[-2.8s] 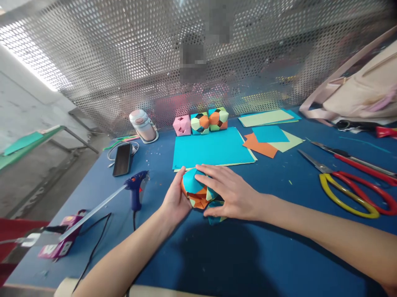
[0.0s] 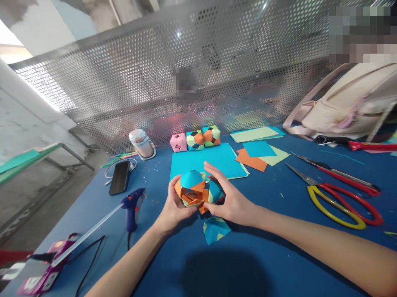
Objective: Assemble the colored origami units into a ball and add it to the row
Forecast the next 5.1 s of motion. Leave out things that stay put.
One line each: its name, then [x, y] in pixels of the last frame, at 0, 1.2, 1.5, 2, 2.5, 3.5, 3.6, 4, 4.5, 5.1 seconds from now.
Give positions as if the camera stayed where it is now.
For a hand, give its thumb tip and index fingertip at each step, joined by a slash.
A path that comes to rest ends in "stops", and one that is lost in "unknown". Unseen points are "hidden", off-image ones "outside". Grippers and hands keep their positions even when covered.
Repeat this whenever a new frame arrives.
partly assembled multicolored origami ball: [198, 190] [197, 189] [195, 188] [194, 186] [195, 185] [193, 191] [192, 194] [191, 203] [190, 206] [197, 208]
left hand: [199, 207]/[182, 177] [199, 201]/[181, 177] [199, 203]/[182, 178] [202, 204]/[181, 180] [204, 205]/[183, 176] [183, 183]/[188, 178] [184, 190]/[187, 181] [186, 209]/[183, 187] [186, 219]/[183, 192] [189, 218]/[189, 196]
right hand: [208, 203]/[202, 168] [201, 194]/[202, 176] [204, 190]/[204, 177] [204, 194]/[202, 173] [207, 191]/[201, 170] [199, 190]/[190, 171] [200, 193]/[190, 175] [203, 202]/[192, 184] [206, 203]/[198, 191] [207, 187]/[206, 183]

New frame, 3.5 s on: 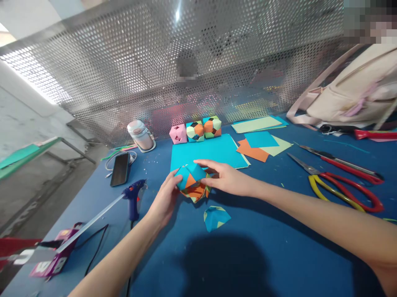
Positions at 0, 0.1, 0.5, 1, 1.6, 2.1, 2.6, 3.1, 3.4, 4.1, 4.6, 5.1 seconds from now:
partly assembled multicolored origami ball: [193, 181] [193, 185] [191, 193] [191, 196] [197, 198] [191, 201] [191, 206] [195, 206] hidden hidden hidden hidden
blue origami unit with orange flaps: hidden hidden hidden hidden hidden hidden hidden hidden [172, 204] [179, 230] stops
blue origami unit with green flaps: hidden hidden hidden hidden hidden hidden hidden hidden [202, 190] [206, 227] stops
lime green origami unit with orange flaps: hidden hidden hidden hidden hidden [204, 204] [204, 204] [213, 207] [219, 190] [214, 218] stops
pale green origami unit with orange flaps: hidden hidden hidden hidden hidden hidden hidden hidden hidden [201, 198] [206, 200] [208, 188]
orange origami unit with blue flaps: hidden hidden hidden hidden hidden hidden [219, 182] [209, 176] stops
left hand: [183, 174]/[188, 169] [184, 181]/[187, 172] [186, 199]/[183, 177] [187, 208]/[183, 182] [190, 208]/[190, 186] [181, 191]/[180, 181] [181, 201]/[180, 183] [187, 205]/[189, 191] [174, 197]/[177, 184] [179, 198]/[181, 201] [180, 202]/[181, 199] [177, 202]/[180, 200]
right hand: [200, 181]/[190, 162] [200, 184]/[190, 166] [203, 192]/[192, 175] [206, 193]/[198, 182] [207, 178]/[206, 174] [205, 179]/[202, 183] [220, 187]/[212, 184] [207, 208]/[194, 201] [216, 180]/[209, 184] [203, 204]/[194, 193] [205, 193]/[201, 197] [207, 187]/[201, 190]

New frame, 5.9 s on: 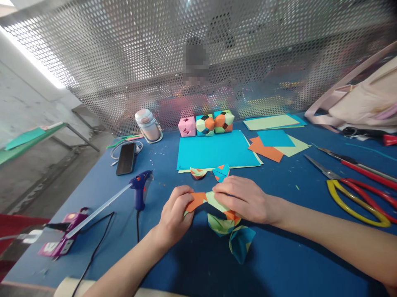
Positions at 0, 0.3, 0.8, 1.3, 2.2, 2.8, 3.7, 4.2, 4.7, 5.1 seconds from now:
blue origami unit with orange flaps: [189, 225] [189, 225] [189, 225] [189, 225] [189, 225] [180, 217] [199, 233] stops
blue origami unit with green flaps: [220, 224] [220, 224] [220, 224] [220, 224] [220, 224] [216, 197] [201, 208] [201, 203] [202, 200] [205, 188]
lime green origami unit with orange flaps: [233, 217] [233, 217] [233, 217] [233, 217] [229, 216] [233, 202] [218, 215] [216, 208] [216, 206] [212, 205]
orange origami unit with pale green flaps: [195, 201] [196, 203] [197, 205] [181, 206] [180, 198] [178, 194] stops
pale green origami unit with orange flaps: [216, 201] [217, 203] [217, 196] [192, 185] [184, 181] stops
left hand: [189, 201]/[196, 202] [196, 201]/[200, 201] [208, 210]/[203, 193] [193, 186]/[193, 179] [180, 177]/[178, 175] [177, 229]/[178, 227] [204, 210]/[208, 191] [210, 219]/[205, 187] [207, 210]/[200, 185] [194, 203]/[196, 192]
right hand: [225, 200]/[214, 203] [225, 203]/[211, 198] [218, 193]/[208, 193] [192, 183]/[183, 182] [234, 217]/[228, 228] [245, 203]/[234, 199] [220, 216]/[220, 213] [218, 207]/[219, 204] [217, 211]/[212, 198] [216, 209]/[217, 205]

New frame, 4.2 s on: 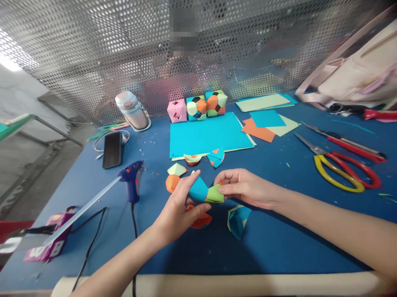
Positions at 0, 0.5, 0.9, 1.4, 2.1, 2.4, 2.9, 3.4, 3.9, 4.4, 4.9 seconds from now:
pale green origami unit with blue flaps: [238, 220] [238, 220] [238, 220] [238, 220] [239, 229] [236, 196] [236, 192] [243, 217] [226, 203] [232, 203] [234, 196]
blue origami unit with orange flaps: [201, 220] [201, 220] [201, 220] [201, 220] [200, 218] [201, 213] [211, 210] [219, 233] [214, 235] [221, 235] [230, 230]
blue origami unit with green flaps: [198, 190] [198, 186] [201, 174] stops
lime green origami unit with orange flaps: [215, 194] [214, 191] [210, 191] [213, 187] [210, 186] stops
left hand: [207, 204]/[200, 173] [205, 196]/[195, 172] [191, 191]/[192, 179] [181, 186]/[178, 165] [194, 233]/[203, 218] [203, 224]/[205, 220] [210, 214]/[207, 213] [217, 209]/[217, 221] [221, 203]/[213, 222] [223, 209]/[218, 226] [226, 204]/[228, 214]
right hand: [216, 192]/[216, 188] [215, 196]/[208, 183] [214, 194]/[214, 189] [221, 183]/[215, 182] [239, 216]/[231, 219] [233, 192]/[237, 189] [235, 195]/[226, 185] [252, 214]/[241, 219] [240, 200]/[224, 190] [242, 210]/[235, 198] [248, 204]/[235, 193]

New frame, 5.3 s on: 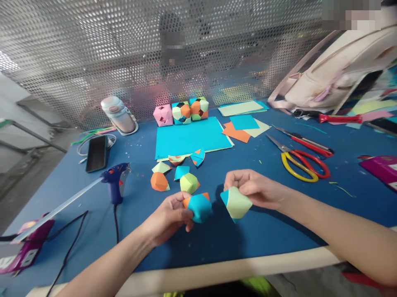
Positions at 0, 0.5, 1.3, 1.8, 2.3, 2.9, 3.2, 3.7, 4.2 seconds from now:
pale green origami unit with blue flaps: [236, 203] [227, 211] [215, 210] [202, 218] [197, 210] [201, 218] [202, 221] [210, 213] [221, 214]
blue origami unit with orange flaps: [198, 207] [199, 214] [195, 202] [187, 189] [190, 191] [191, 199] [191, 204] [195, 206] [205, 213]
left hand: [197, 213]/[194, 207] [195, 216]/[192, 209] [190, 198]/[191, 188] [184, 190]/[178, 177] [185, 194]/[177, 186] [176, 190]/[185, 192] [185, 195]/[193, 188] [193, 207]/[200, 194] [198, 225]/[202, 198]
right hand: [238, 194]/[230, 190] [227, 204]/[221, 202] [214, 204]/[213, 201] [206, 211]/[204, 208] [204, 206]/[203, 204] [207, 213]/[206, 209] [205, 217]/[204, 213] [208, 204]/[208, 199] [215, 200]/[210, 192]

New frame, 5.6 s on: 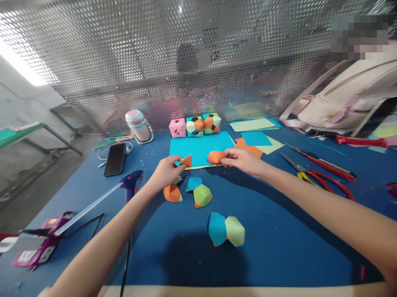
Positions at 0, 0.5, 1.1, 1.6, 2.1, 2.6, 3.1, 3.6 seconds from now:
orange origami unit with pale green flaps: [185, 162] [191, 179] [200, 190] [198, 184] [209, 179] [226, 181] [227, 187] [230, 182]
orange origami unit with blue flaps: [216, 158] [219, 167] [213, 180] [207, 173] [213, 160] [217, 166] [220, 175] [220, 174]
left hand: [187, 167]/[186, 167] [187, 185]/[184, 180] [194, 184]/[194, 181] [196, 184]/[195, 177] [212, 183]/[207, 179] [182, 178]/[184, 175] [184, 201]/[183, 174] [188, 203]/[186, 179]
right hand: [220, 162]/[223, 163] [227, 167]/[228, 167] [219, 176]/[214, 177] [213, 172]/[208, 171] [208, 164]/[205, 158] [212, 172]/[209, 161] [215, 180]/[216, 168] [234, 186]/[227, 168]

